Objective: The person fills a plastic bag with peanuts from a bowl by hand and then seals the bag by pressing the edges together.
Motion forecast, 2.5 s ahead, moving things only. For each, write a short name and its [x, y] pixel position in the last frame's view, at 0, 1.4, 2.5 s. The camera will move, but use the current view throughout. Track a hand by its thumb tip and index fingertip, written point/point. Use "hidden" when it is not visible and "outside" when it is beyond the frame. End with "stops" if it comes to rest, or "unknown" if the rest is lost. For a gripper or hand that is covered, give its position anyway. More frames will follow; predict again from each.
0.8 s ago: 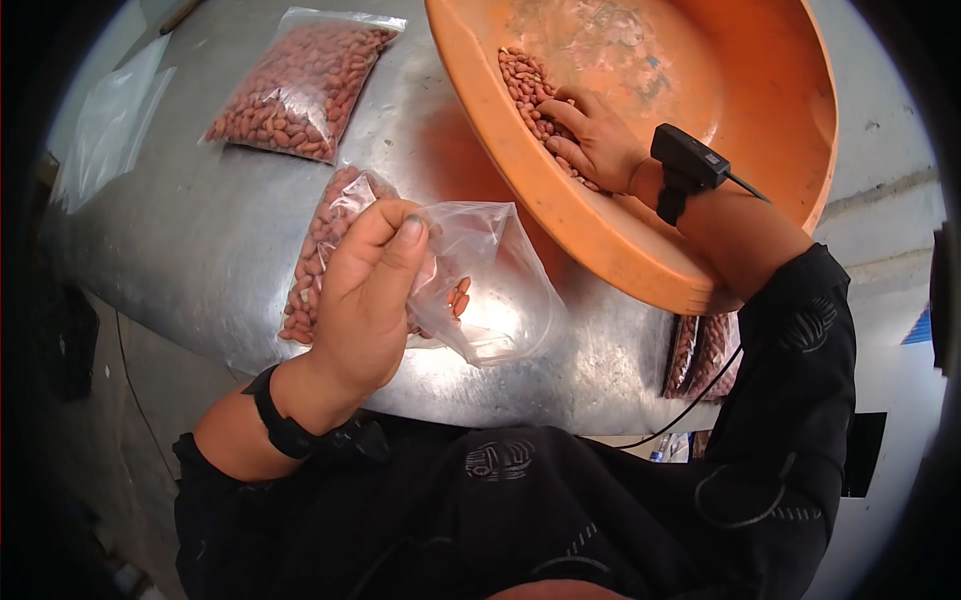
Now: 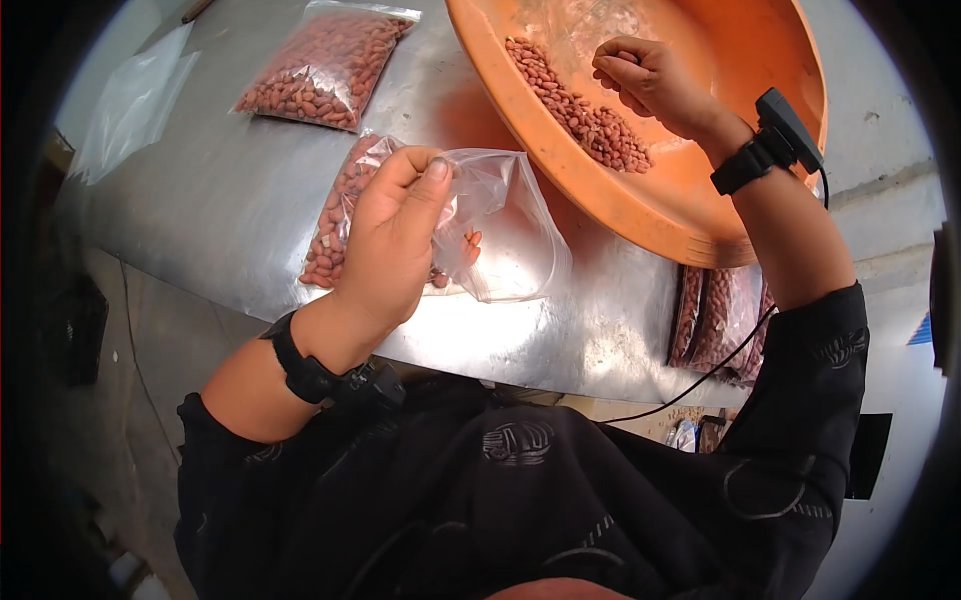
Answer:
handful of peanuts: [623, 63] [482, 261] [487, 267]
left hand: [436, 163]/[457, 169] [410, 214]/[429, 206] [421, 213]/[437, 210]
right hand: [599, 61]/[596, 74] [653, 167]/[640, 119] [598, 117]/[602, 111]

